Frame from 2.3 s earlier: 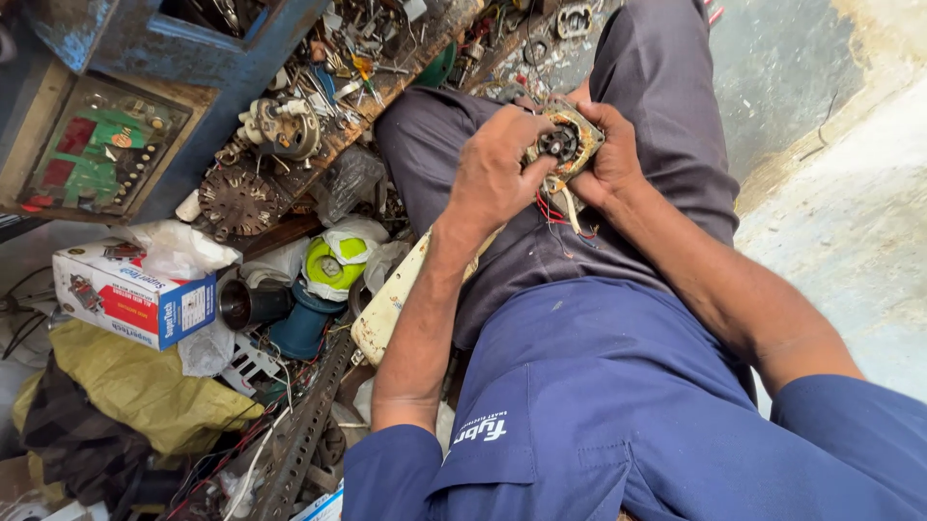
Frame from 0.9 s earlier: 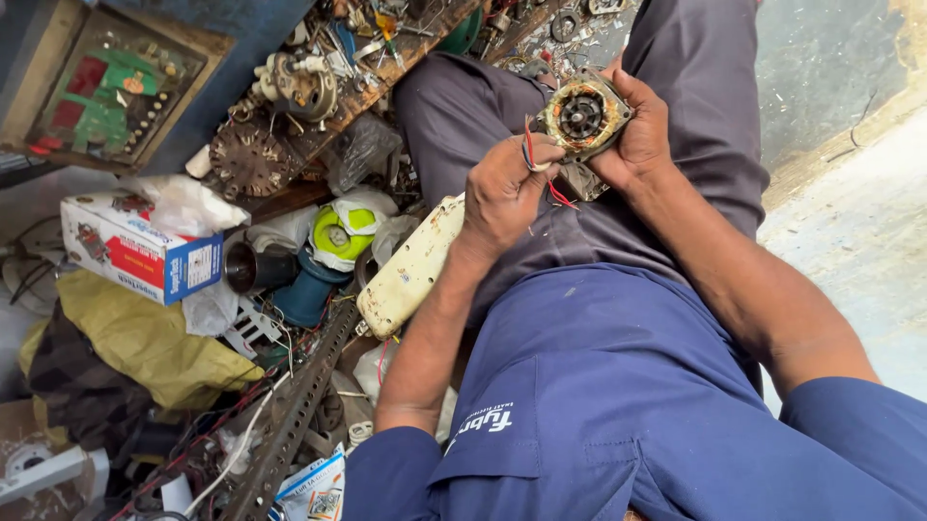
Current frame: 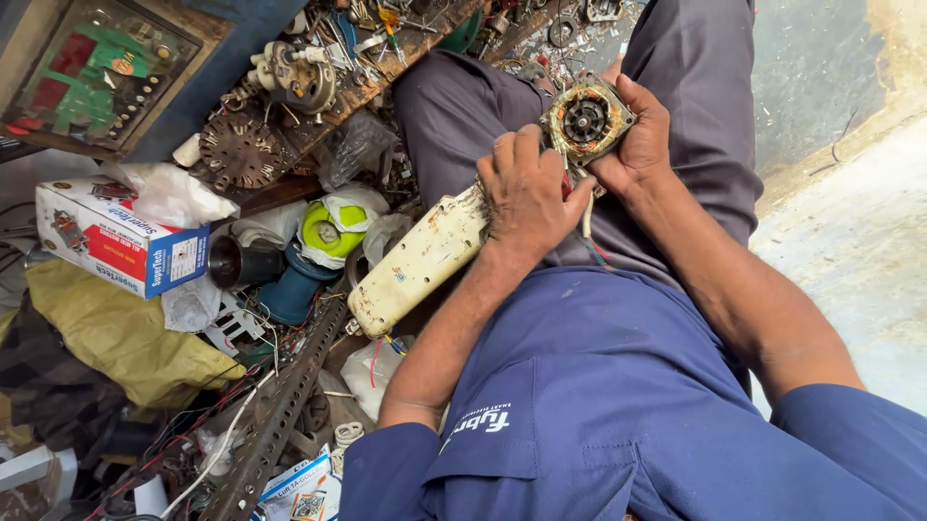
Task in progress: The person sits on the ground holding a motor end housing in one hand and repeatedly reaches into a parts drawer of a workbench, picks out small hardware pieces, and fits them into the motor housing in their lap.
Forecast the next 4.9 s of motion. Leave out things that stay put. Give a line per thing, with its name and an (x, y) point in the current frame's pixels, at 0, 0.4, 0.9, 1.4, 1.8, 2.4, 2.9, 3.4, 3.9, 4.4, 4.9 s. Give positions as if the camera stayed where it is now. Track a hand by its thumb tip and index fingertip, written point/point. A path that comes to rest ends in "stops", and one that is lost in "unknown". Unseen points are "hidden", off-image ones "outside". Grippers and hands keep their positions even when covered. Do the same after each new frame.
fan motor housing with copper stator and cream arm: (587, 120) (586, 121) (581, 119) (590, 113) (590, 113) (580, 58) (587, 56) (599, 90) (580, 107) (582, 118) (575, 115)
metal motor end cover with gearbox: (295, 75) (295, 75) (295, 75) (295, 75) (295, 75) (295, 75) (295, 75) (300, 73) (306, 70) (545, 97) (383, 26)
left hand: (594, 187)/(556, 167) (584, 171)/(552, 170) (543, 148)/(531, 147) (590, 141)/(598, 130) (570, 221)/(529, 164) (599, 245)/(595, 218) (300, 298)/(287, 291) (319, 97)/(321, 44) (334, 120)/(263, 32) (541, 140)/(508, 8) (402, 49)/outside
right hand: (625, 77)/(596, 77) (626, 78)/(595, 75) (619, 78)/(591, 79) (630, 71)/(584, 64) (635, 65)/(593, 69) (611, 6)/(568, 11) (615, 19)/(576, 22) (630, 43)/(585, 47) (616, 66)/(579, 67) (595, 64)/(567, 64) (614, 68)/(567, 67)

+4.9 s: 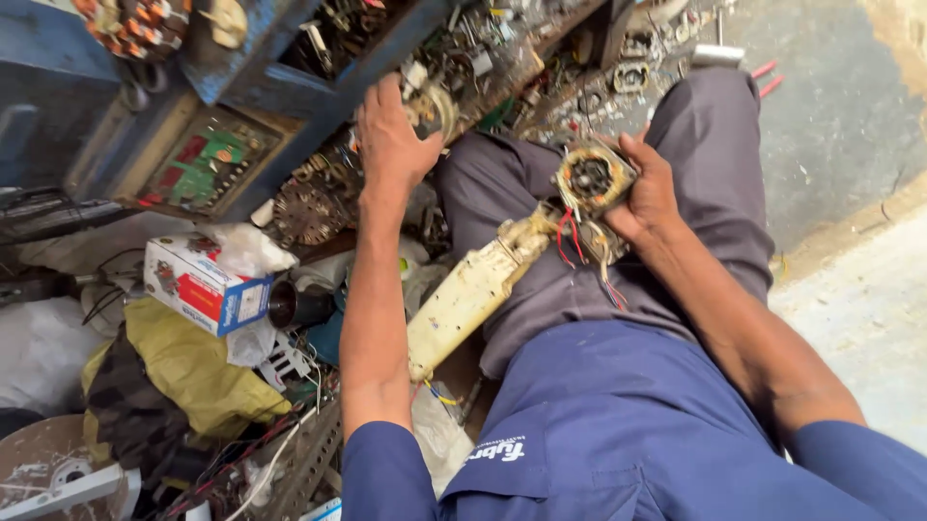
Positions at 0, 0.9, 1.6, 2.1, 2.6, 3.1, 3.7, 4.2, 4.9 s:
fan motor housing with copper stator and cream arm: (591, 177) (587, 189) (560, 231) (566, 272) (581, 238) (569, 178) (587, 207) (581, 200) (594, 189)
metal motor end cover with gearbox: (423, 111) (421, 175) stops
small oil can with thin spout: hidden hidden outside (675, 13) outside (698, 160) (568, 219) (569, 217) (547, 214)
left hand: (438, 128)/(395, 71) (544, 142)/(589, 164) (525, 195)/(562, 195) (514, 258)/(549, 246) (530, 218)/(574, 216) (515, 166)/(559, 155) (536, 211)/(561, 174) (540, 191)/(567, 169) (538, 187)/(570, 164)
right hand: (623, 136)/(582, 136) (620, 139)/(586, 140) (691, 30)/(706, 17) (667, 31)/(686, 10) (828, 16)/outside (697, 167)/(727, 113) (607, 230)/(583, 195) (594, 213)/(581, 203) (576, 217)/(561, 208)

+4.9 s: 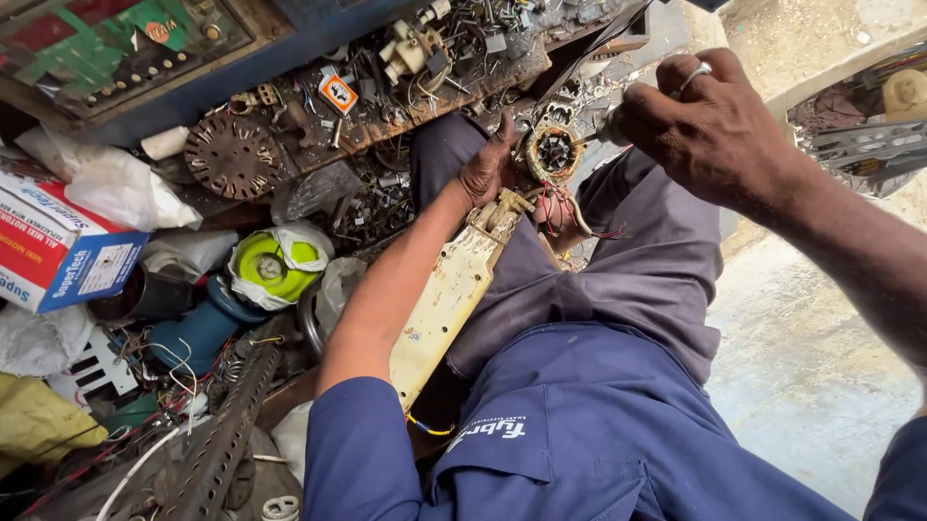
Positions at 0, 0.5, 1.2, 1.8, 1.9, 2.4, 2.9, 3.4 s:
fan motor housing with copper stator and cream arm: (555, 151) (559, 147) (564, 139) (566, 136) (569, 136) (571, 135) (568, 139) (569, 152)
small oil can with thin spout: (620, 124) (612, 130) (611, 120) (608, 119) (608, 120) (609, 120) (622, 118) outside
left hand: (508, 128)/(526, 121) (511, 122)/(526, 114) (508, 106)/(530, 114) (511, 102)/(547, 119) (515, 108)/(536, 110) (520, 110)/(538, 103) (514, 120)/(535, 104) (521, 130)/(547, 123)
right hand: (632, 142)/(613, 129) (638, 150)/(602, 140) (644, 142)/(608, 133) (639, 145)/(603, 130) (641, 146)/(604, 129) (640, 144)/(607, 130) (645, 124)/(619, 121) outside

